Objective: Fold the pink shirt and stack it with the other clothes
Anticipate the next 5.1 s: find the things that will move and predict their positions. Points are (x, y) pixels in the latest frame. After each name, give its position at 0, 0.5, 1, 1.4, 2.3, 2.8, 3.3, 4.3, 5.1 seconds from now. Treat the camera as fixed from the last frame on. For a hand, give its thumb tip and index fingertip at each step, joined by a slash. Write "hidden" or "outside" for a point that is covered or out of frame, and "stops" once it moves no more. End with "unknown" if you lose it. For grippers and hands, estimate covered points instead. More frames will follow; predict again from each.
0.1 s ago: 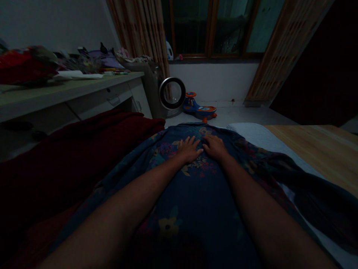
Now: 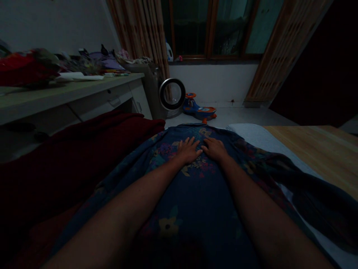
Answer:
blue floral shirt: (195, 181) (196, 187) (194, 194) (194, 197) (193, 196) (192, 197) (192, 196) (198, 187) (198, 186)
left hand: (203, 150)/(199, 141) (199, 174)/(194, 160) (162, 180)/(157, 171) (128, 184)/(130, 167) (123, 145)/(131, 128) (101, 151)/(104, 144) (144, 159)/(152, 152) (162, 140)/(162, 137) (167, 144)/(170, 141)
right hand: (203, 146)/(203, 140) (205, 149)/(206, 141) (219, 167)/(220, 157) (170, 213)/(170, 189) stops

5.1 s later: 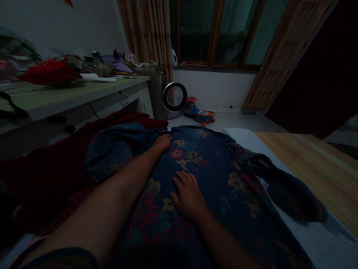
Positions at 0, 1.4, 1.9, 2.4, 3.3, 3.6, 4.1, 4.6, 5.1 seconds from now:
blue floral shirt: (195, 179) (194, 179) (193, 177) (192, 183) (191, 186) (192, 189) (191, 192) (192, 197) (190, 212)
left hand: (169, 142)/(172, 140) (184, 136)/(181, 132) (172, 141)/(172, 137) unknown
right hand: (171, 194)/(172, 179) (171, 193)/(172, 179) (171, 194)/(172, 179) (188, 181)/(185, 173) (187, 183)/(186, 174) (178, 214)/(175, 200) (199, 229)/(197, 205) (178, 266)/(176, 231) outside

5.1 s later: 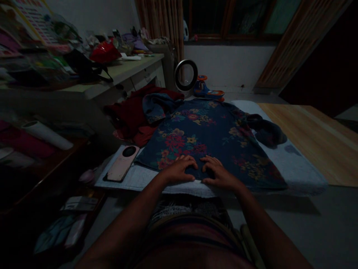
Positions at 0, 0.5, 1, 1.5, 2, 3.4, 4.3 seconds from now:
left hand: (194, 179)/(198, 171) (193, 174)/(195, 174) (192, 178)/(194, 179) (194, 156)/(198, 153) (189, 150)/(184, 140) (210, 144)/(212, 138) (214, 149)/(214, 141)
right hand: (203, 180)/(203, 173) (205, 175)/(205, 177) (208, 172)/(204, 174) (207, 174)/(205, 160) (208, 160)/(204, 157) (218, 149)/(218, 141) (216, 160)/(216, 149)

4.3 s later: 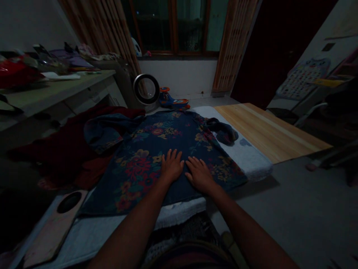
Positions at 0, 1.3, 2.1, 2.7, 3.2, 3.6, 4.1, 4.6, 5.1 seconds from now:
left hand: (183, 161)/(182, 152) (172, 175)/(168, 163) (170, 171)/(167, 160) (142, 161)/(137, 153) (162, 142)/(161, 136) (167, 140)/(166, 135) (170, 140)/(166, 135) stops
right hand: (186, 173)/(185, 161) (205, 168)/(204, 161) (167, 149)/(167, 141) (167, 149)/(167, 141) (167, 148)/(167, 141) (170, 147)/(169, 141) (185, 140)/(190, 134) (188, 139)/(191, 133) (193, 136)/(198, 132)

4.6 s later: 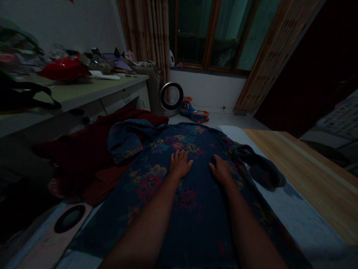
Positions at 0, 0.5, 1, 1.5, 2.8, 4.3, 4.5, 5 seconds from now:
left hand: (192, 160)/(187, 152) (192, 161)/(187, 152) (192, 160)/(187, 152) (191, 160)/(187, 152) (191, 160)/(187, 153) (191, 161)/(187, 152) (191, 161)/(187, 152) (187, 152)/(186, 148)
right hand: (211, 163)/(215, 156) (218, 161)/(224, 156) (214, 155)/(219, 151) (216, 156)/(219, 152) (211, 148)/(215, 146) (195, 147)/(197, 143) (186, 146)/(186, 141) (190, 143)/(192, 138)

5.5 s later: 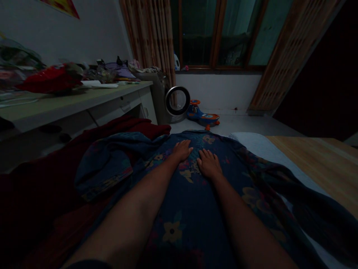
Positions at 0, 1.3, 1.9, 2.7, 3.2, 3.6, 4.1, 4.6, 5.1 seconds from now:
left hand: (193, 148)/(191, 142) (182, 140)/(179, 137) (183, 150)/(180, 144) (198, 162)/(188, 154) stops
right hand: (198, 159)/(199, 151) (198, 159)/(199, 151) (197, 159)/(199, 151) (204, 151)/(206, 143) (212, 143)/(218, 140) (200, 147)/(202, 140) (209, 144)/(214, 142) (213, 150)/(218, 146) (208, 164)/(212, 155)

